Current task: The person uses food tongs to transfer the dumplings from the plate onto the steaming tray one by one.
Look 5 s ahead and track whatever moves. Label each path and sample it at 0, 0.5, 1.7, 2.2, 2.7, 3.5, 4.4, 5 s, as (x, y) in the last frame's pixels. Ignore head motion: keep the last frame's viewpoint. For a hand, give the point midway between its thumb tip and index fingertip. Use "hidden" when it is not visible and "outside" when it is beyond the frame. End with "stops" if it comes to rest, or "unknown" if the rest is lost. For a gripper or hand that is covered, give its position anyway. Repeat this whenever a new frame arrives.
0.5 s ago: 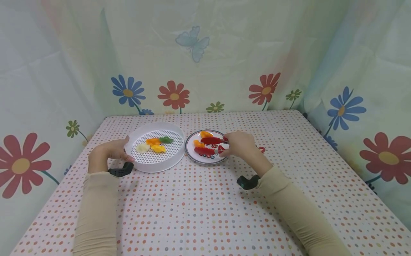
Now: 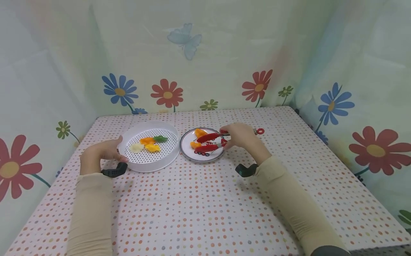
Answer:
red-tipped metal food tongs: (223, 139) (223, 140) (222, 140) (209, 132) (185, 134) (181, 135) (203, 129) (228, 132)
orange dumpling: (195, 145) (195, 145) (193, 141) (179, 133) (160, 143) (158, 144) (162, 144) (162, 144)
right hand: (233, 140) (231, 141) (230, 141) (217, 133) (193, 137) (190, 136) (211, 129) (235, 133)

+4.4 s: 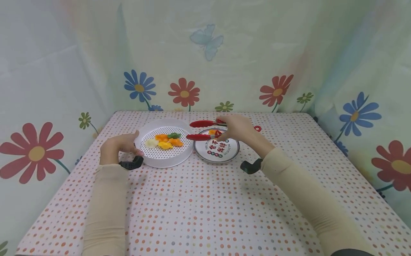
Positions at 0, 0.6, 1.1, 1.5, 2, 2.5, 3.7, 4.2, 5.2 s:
red-tipped metal food tongs: (218, 129) (242, 135) (244, 137) (243, 136) (240, 140) (240, 139) (225, 130) (189, 137) hidden
orange dumpling: (213, 132) (213, 132) (213, 132) (213, 132) (213, 132) (214, 136) (197, 128) (161, 144) (156, 153)
right hand: (226, 130) (251, 136) (253, 138) (252, 138) (250, 140) (248, 139) (233, 131) (195, 140) unknown

